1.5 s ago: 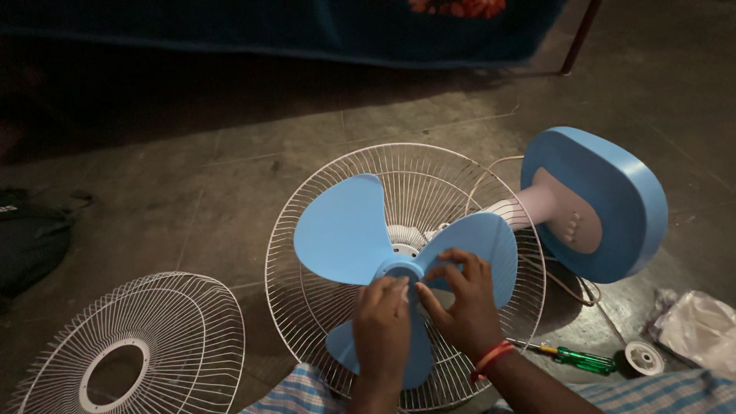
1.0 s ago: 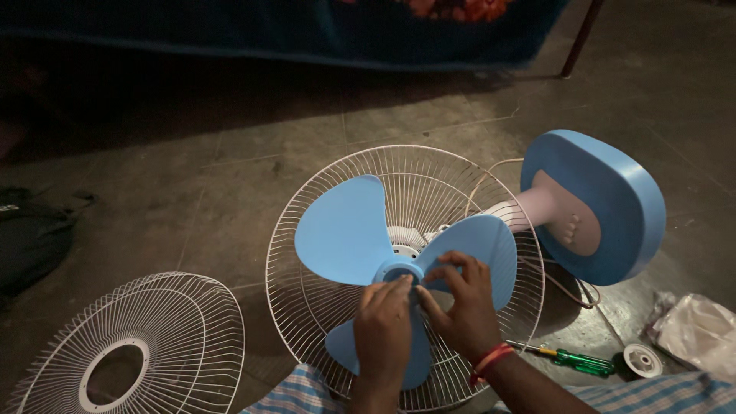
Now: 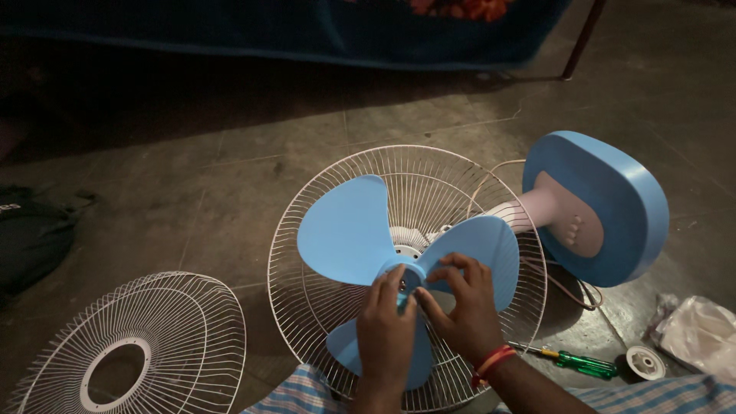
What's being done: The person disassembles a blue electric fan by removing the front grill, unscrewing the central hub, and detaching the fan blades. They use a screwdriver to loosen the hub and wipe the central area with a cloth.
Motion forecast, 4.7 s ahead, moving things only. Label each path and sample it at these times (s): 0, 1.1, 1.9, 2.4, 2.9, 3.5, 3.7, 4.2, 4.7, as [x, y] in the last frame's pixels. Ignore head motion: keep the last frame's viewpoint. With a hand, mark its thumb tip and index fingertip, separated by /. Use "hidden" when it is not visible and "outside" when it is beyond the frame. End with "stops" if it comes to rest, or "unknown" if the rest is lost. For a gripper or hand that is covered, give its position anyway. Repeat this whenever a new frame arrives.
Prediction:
white round hub cap: [645, 363] [645, 363] [645, 363] [645, 363] [645, 363] [645, 363] [645, 363] [645, 363] [587, 343]
green-handled screwdriver: [570, 360] [570, 360] [570, 360] [570, 360] [570, 360] [570, 360] [570, 360] [570, 360] [554, 357]
left hand: [413, 297]/[400, 269] [414, 311]/[403, 290] [404, 284]/[403, 280] [407, 290]/[406, 285] [370, 274]/[372, 279] [359, 277]/[358, 285] [364, 280]/[363, 287] stops
right hand: [421, 296]/[434, 281] [421, 290]/[435, 277] [416, 299]/[414, 280] [415, 300]/[415, 286] [527, 208]/[534, 201] [580, 277]/[586, 280] [591, 313]/[592, 316] [560, 318]/[566, 326] [581, 335]/[589, 335]

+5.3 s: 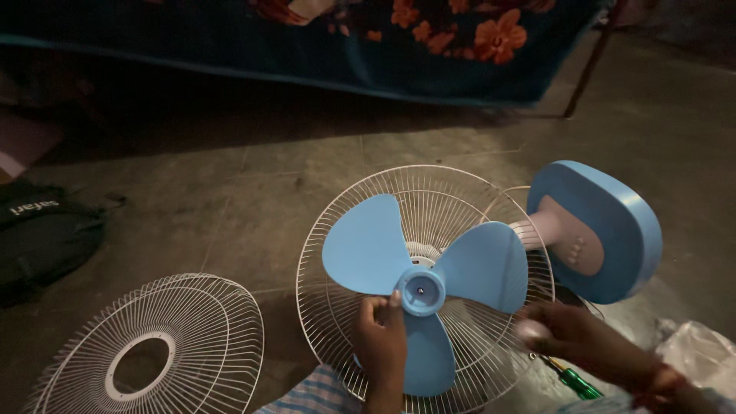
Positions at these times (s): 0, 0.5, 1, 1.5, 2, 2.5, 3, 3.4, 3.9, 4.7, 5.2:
white round hub cap: [531, 334] [424, 287] [422, 297] [424, 294] [420, 291] [415, 289] [412, 281] [420, 292] [429, 311] [425, 313] [429, 300]
left hand: [397, 294]/[389, 308] [405, 296]/[398, 289] [409, 297]/[406, 298] [433, 312]/[416, 291] [420, 317]/[410, 303] [418, 323]/[404, 295] [417, 314]/[397, 287] [418, 306]/[392, 285] [416, 307]/[395, 285] [411, 317]/[409, 313] [414, 311]/[411, 304]
right hand: [521, 340]/[516, 326] [425, 292]/[422, 272] [429, 297]/[425, 285] [433, 289]/[430, 281] [430, 317]/[422, 290] [426, 315]/[426, 289] [419, 309]/[426, 282] [423, 304]/[427, 272] [421, 306]/[425, 276] [426, 310]/[421, 296] [430, 317]/[435, 297]

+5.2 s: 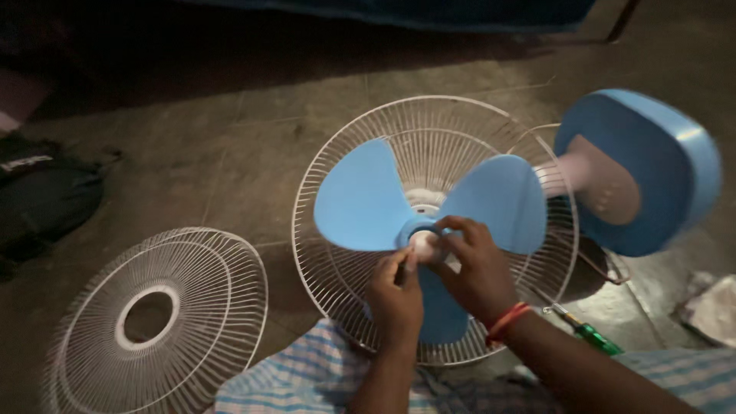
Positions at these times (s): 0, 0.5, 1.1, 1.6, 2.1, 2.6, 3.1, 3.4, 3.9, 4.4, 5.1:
left hand: [413, 258]/[411, 251] [408, 258]/[391, 258] [406, 260]/[406, 268] [400, 260]/[406, 274] [403, 256]/[408, 272] [403, 254]/[407, 264] [404, 260]/[406, 267] [400, 256]/[405, 272] [400, 254]/[406, 275] [401, 254]/[402, 264] [404, 260]/[405, 271]
right hand: [430, 264]/[435, 244] [432, 264]/[421, 242] [418, 274]/[429, 247] [412, 280]/[405, 271] [411, 280]/[402, 268] [409, 278]/[404, 257] [408, 281]/[400, 267] [412, 267]/[417, 251] [410, 267]/[416, 252] [414, 265]/[425, 246] [413, 277]/[404, 261]

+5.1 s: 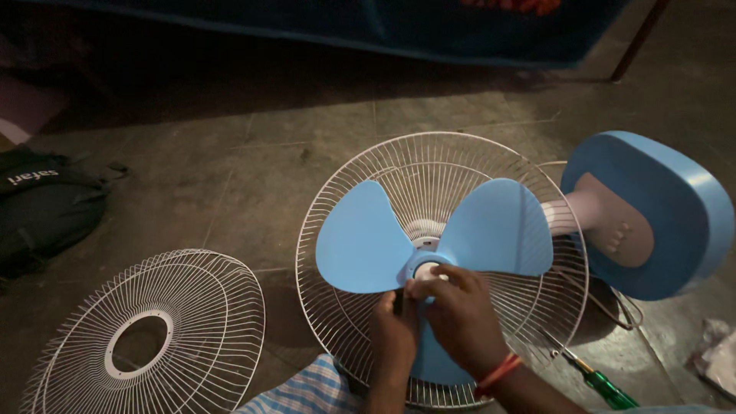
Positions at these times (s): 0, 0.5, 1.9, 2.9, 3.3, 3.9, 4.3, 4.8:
right hand: [424, 304]/[416, 286] [431, 294]/[431, 273] [427, 290]/[433, 270] [419, 308]/[410, 283] [414, 307]/[414, 278] [426, 300]/[433, 265] [430, 291]/[443, 255] [420, 297]/[430, 262]

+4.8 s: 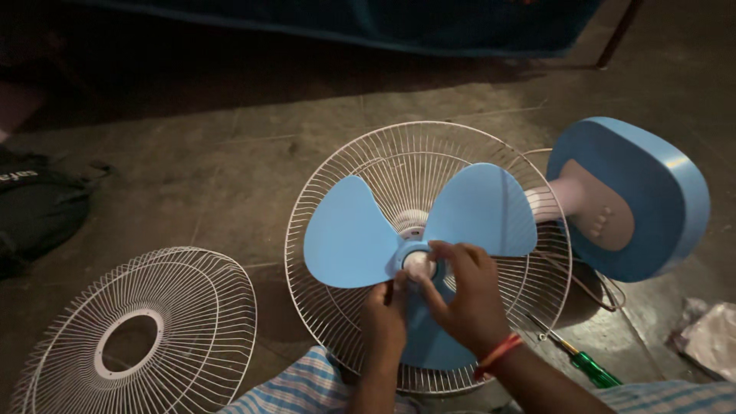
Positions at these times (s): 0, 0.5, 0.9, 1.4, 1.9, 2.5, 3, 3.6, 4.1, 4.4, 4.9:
right hand: [419, 288]/[428, 253] [423, 282]/[436, 250] [420, 280]/[436, 248] [437, 269]/[461, 234] [436, 276]/[447, 249] [432, 291]/[435, 264] [427, 294]/[429, 261] [417, 289]/[437, 257] [422, 282]/[430, 263] [420, 287]/[427, 264] [421, 276]/[438, 259]

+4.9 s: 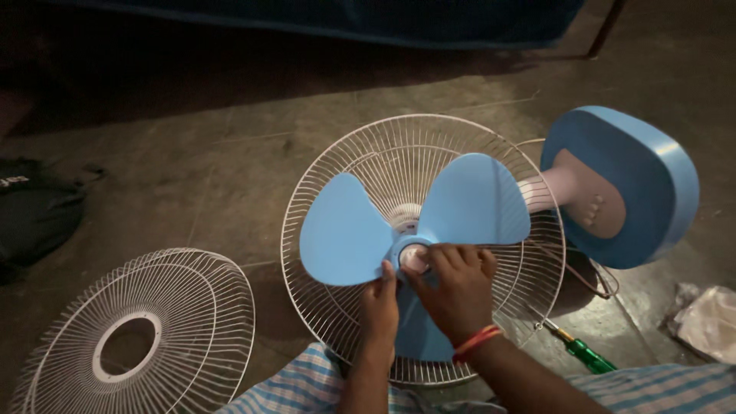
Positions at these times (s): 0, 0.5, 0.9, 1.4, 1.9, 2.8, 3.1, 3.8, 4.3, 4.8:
blue and white table fan body with rear grill: [555, 186] [555, 186] [555, 186] [555, 186] [555, 186] [555, 186] [551, 193] [582, 208] [572, 206] [572, 206]
left hand: [383, 266]/[397, 277] [384, 266]/[399, 277] [383, 270]/[397, 283] [385, 266]/[398, 276] [398, 268]/[398, 298] [421, 287]/[411, 262] [417, 281]/[413, 258] [414, 278]/[398, 258] [411, 278]/[404, 256] [411, 283]/[408, 259]
right hand: [406, 272]/[422, 255] [420, 275]/[405, 264] [400, 283]/[415, 256] [404, 272]/[413, 259] [423, 294]/[425, 253] [485, 224]/[523, 198] [530, 215]/[527, 232] [494, 257]/[532, 238] [437, 274]/[454, 279] [437, 279]/[450, 276]

